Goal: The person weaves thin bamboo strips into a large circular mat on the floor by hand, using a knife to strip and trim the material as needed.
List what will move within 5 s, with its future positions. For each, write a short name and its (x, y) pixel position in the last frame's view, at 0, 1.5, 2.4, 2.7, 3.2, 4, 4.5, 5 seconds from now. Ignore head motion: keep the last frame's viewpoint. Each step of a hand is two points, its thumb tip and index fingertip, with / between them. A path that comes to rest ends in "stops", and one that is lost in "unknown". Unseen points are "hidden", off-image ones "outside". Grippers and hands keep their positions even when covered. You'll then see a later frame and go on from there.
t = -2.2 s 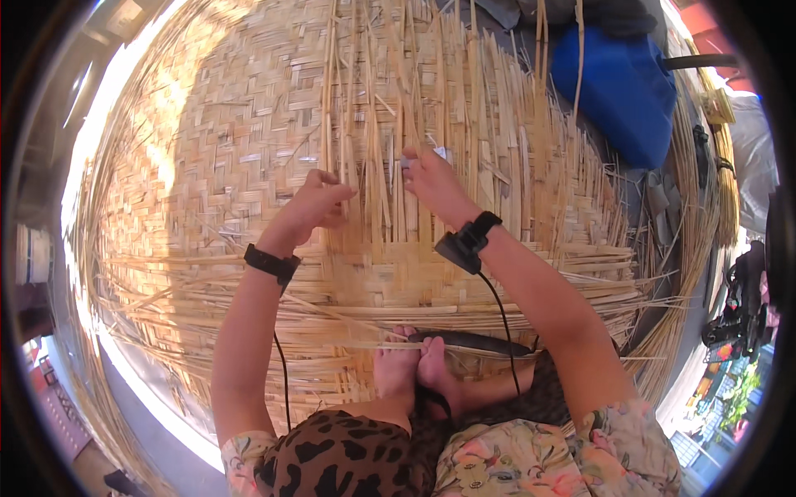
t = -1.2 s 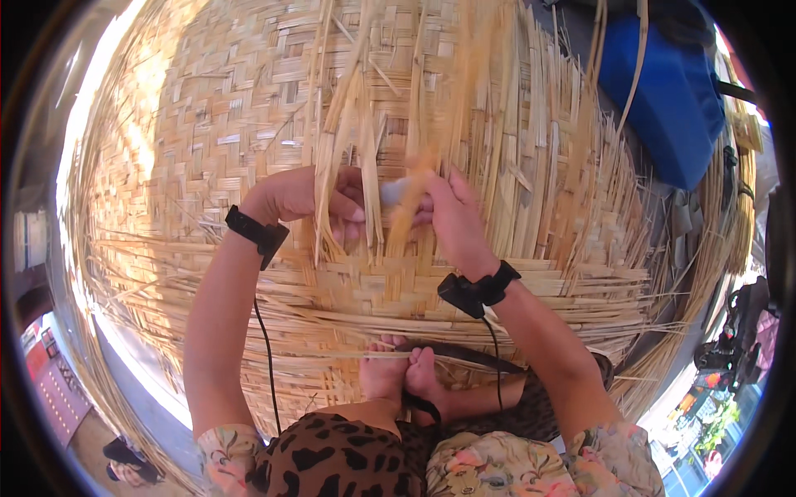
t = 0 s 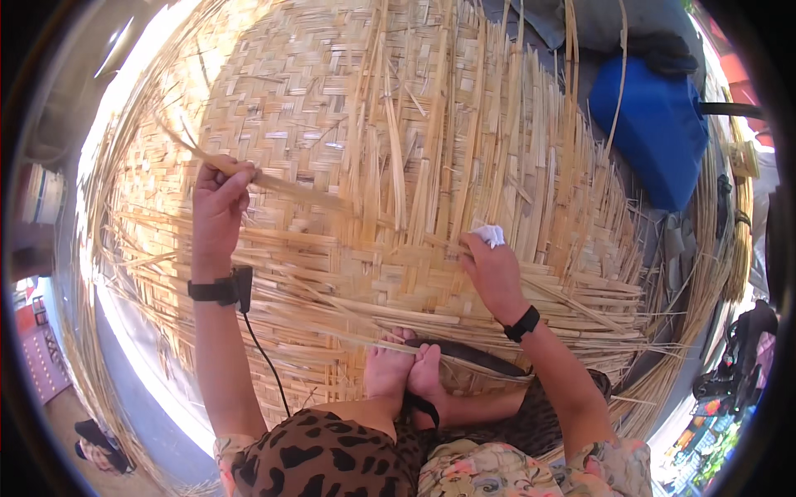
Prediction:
long flat bamboo strip: (298, 193) (282, 226) hidden hidden hidden hidden hidden hidden
bunch of bamboo mat strips: hidden hidden (633, 257) (487, 174) (474, 144) (479, 133) (473, 123) (534, 122)
left hand: (245, 168)/(237, 154) (263, 215)/(271, 212) (474, 237)/(472, 210) (462, 190)/(451, 211) (482, 189)/(467, 217) (481, 227)/(462, 233) (472, 213)/(463, 224) (479, 219)/(475, 203)
right hand: (467, 255)/(470, 233) (464, 248)/(471, 241) (510, 255)/(500, 235) (515, 191)/(520, 181) (484, 212)/(494, 182) (491, 236)/(497, 223) (496, 225)/(495, 221) (500, 211)/(499, 173)

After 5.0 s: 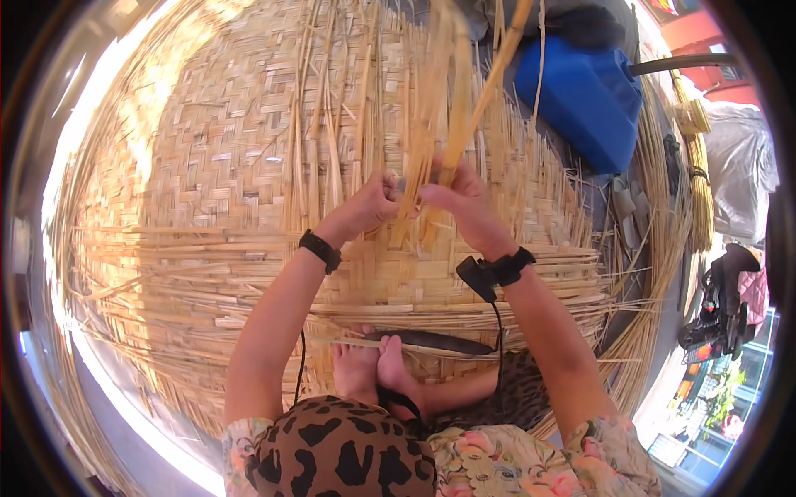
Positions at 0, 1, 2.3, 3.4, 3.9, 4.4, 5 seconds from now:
bunch of bamboo mat strips: (448, 106) (375, 118) hidden hidden hidden hidden hidden
left hand: (412, 205)/(408, 192) (354, 251)/(333, 223) (382, 278)/(373, 233) (366, 269)/(361, 240) (435, 184)/(428, 183) (435, 167)/(422, 158) (408, 277)/(418, 232)
right hand: (421, 188)/(418, 156) (449, 99)/(471, 38) (447, 207)/(456, 201) (429, 236)/(430, 218) (436, 239)/(440, 233) (427, 217)/(434, 209) (510, 244)/(508, 240)

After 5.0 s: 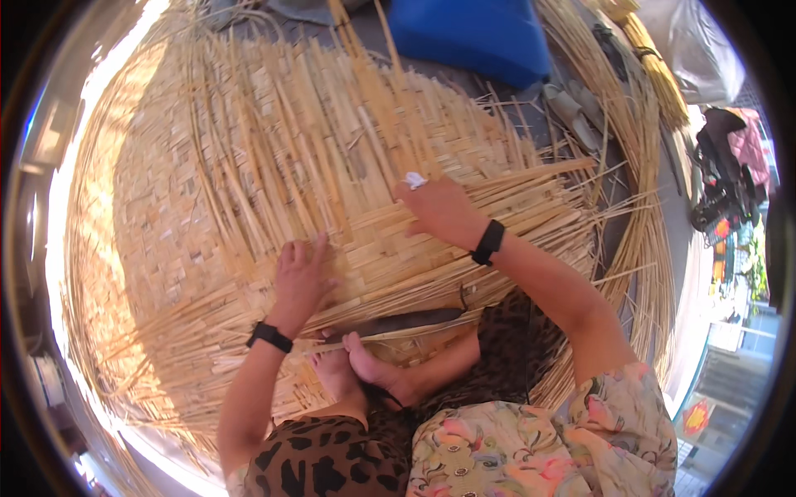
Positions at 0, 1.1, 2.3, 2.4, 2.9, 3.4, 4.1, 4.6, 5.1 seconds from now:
bunch of long golden bamboo strips: (371, 93) (341, 96) (452, 103) (449, 100) (385, 107) stops
left hand: (340, 274)/(328, 231) (347, 166)/(369, 172) (382, 165)/(406, 175) (379, 172)/(404, 186) (362, 225)/(352, 200) (386, 260)/(373, 217) (387, 260)/(373, 218) (387, 260)/(373, 217) (364, 381)/(377, 372)
right hand: (421, 204)/(419, 200) (392, 171)/(390, 158) (401, 191)/(396, 160) (392, 171)/(386, 130) (419, 81)/(430, 38) (443, 180)/(451, 174) (439, 175)/(441, 172) (439, 175)/(443, 166) (396, 298)/(389, 289)

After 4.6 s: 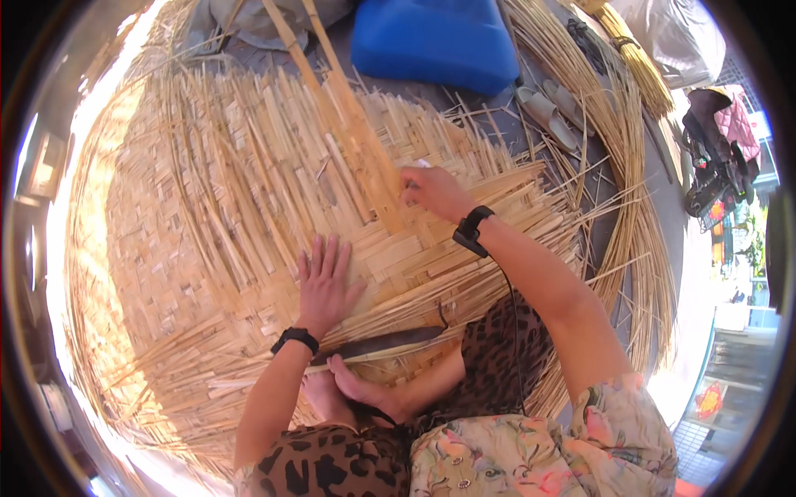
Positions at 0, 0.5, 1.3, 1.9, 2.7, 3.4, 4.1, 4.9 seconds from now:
long thin bamboo strip: hidden hidden hidden hidden (573, 370) (420, 440) (246, 340) (256, 327)
left hand: (364, 281)/(347, 240) (347, 399)/(359, 390) (289, 393)/(284, 384) (312, 350)/(323, 345) (410, 404)/(418, 400) (419, 440)/(424, 428) (185, 328)/(187, 317) (234, 317)/(228, 322)
right hand: (409, 194)/(413, 184) (374, 318)/(367, 310) (367, 335)/(361, 333) (525, 377)/(523, 368) (573, 380)/(573, 368) (364, 468)/(345, 453) (347, 345)/(342, 335) (337, 323)/(337, 320)

